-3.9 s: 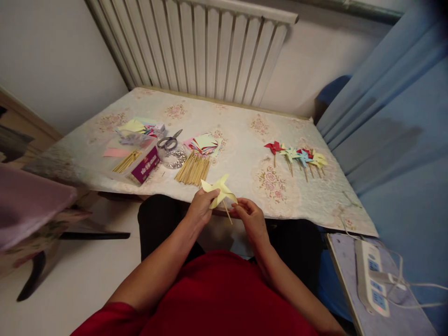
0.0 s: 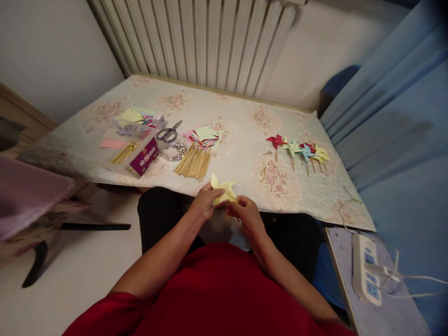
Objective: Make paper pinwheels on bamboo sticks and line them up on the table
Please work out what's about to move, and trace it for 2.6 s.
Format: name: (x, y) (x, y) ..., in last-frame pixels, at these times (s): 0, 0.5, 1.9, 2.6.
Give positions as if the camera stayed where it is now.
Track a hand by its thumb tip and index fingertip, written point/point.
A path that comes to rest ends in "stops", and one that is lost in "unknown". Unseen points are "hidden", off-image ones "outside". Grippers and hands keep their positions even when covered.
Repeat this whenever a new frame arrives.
left hand: (227, 191)/(225, 185) (226, 191)/(224, 184) (227, 192)/(226, 185) (221, 176)/(223, 184)
right hand: (229, 202)/(233, 205) (232, 201)/(234, 204) (234, 216)/(234, 215) (239, 211)/(239, 211)

